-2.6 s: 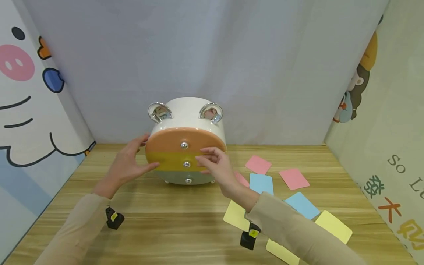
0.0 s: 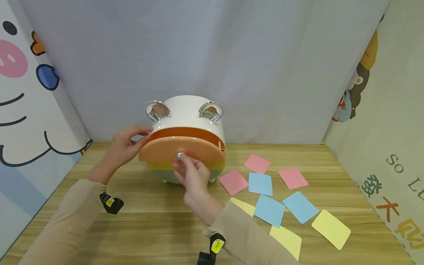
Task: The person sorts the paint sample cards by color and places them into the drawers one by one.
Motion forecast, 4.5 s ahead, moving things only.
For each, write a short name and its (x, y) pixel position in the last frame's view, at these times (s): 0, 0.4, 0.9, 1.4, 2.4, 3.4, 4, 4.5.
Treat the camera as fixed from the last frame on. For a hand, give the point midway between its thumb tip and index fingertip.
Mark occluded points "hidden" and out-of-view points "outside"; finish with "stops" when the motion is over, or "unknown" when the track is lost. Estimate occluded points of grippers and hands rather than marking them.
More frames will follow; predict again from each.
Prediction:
orange drawer: (182, 150) (181, 154) (181, 158) (182, 156) (181, 159) stops
right hand: (181, 153) (181, 161) (182, 166) (182, 165) (180, 170) (185, 179) (229, 189) (237, 207)

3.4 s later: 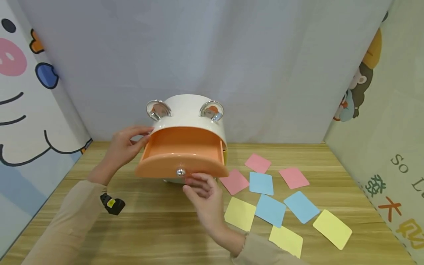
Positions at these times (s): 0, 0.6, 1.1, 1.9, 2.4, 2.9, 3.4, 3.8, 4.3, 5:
yellow paint sample card: (240, 214) (240, 214) (240, 213) (238, 214) (239, 212) (252, 188) (247, 134) (208, 131) (178, 140) (170, 147)
right hand: (186, 179) (230, 189) (238, 207) (239, 211) (243, 199) (256, 176) (253, 126) (216, 121) (186, 130) (178, 144)

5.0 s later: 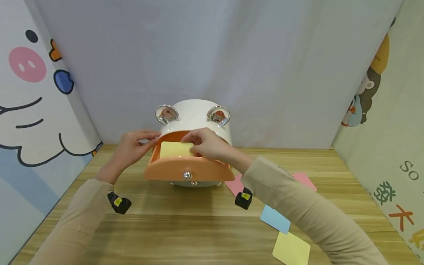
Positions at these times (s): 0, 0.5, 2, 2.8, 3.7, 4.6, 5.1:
yellow paint sample card: (291, 250) (291, 250) (290, 247) (291, 247) hidden (231, 143) (201, 146)
right hand: (185, 147) (185, 146) (285, 235) (286, 240) unknown

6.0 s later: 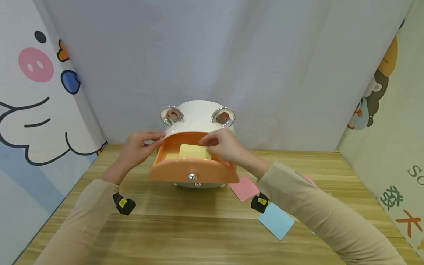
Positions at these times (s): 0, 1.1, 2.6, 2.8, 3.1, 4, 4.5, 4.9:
yellow paint sample card: (346, 244) (346, 244) (345, 237) (345, 230) (333, 202) (242, 145) (217, 140) (210, 143)
right hand: (203, 145) (301, 166) (333, 229) (333, 221) (322, 199) (237, 147) (213, 141) (207, 143)

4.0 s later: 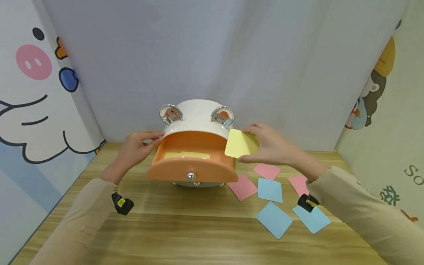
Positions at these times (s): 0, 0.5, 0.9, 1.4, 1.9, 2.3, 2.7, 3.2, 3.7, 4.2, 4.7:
orange drawer: (193, 163) (193, 163) (193, 163) (193, 163) (193, 163) (193, 163) (193, 163) (193, 163) (192, 163) (191, 160) (192, 155)
yellow paint sample card: (242, 144) (217, 139) (210, 142) (212, 145) (210, 155) (210, 155) (210, 155) (210, 155) (210, 155) (210, 155) hidden
right hand: (236, 146) (212, 140) (206, 142) (208, 144) (209, 143) (225, 141) (234, 153) (201, 181) (193, 178) (191, 171) (192, 162)

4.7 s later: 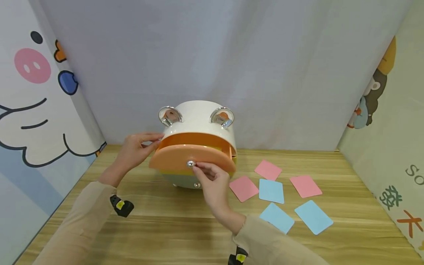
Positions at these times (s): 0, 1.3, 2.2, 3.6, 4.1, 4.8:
orange drawer: (192, 157) (196, 145) stops
yellow drawer: hidden (196, 166) (196, 165) (195, 167) (195, 171) (195, 179)
right hand: (192, 164) (199, 159) (196, 166) (194, 167) (194, 174) (194, 186)

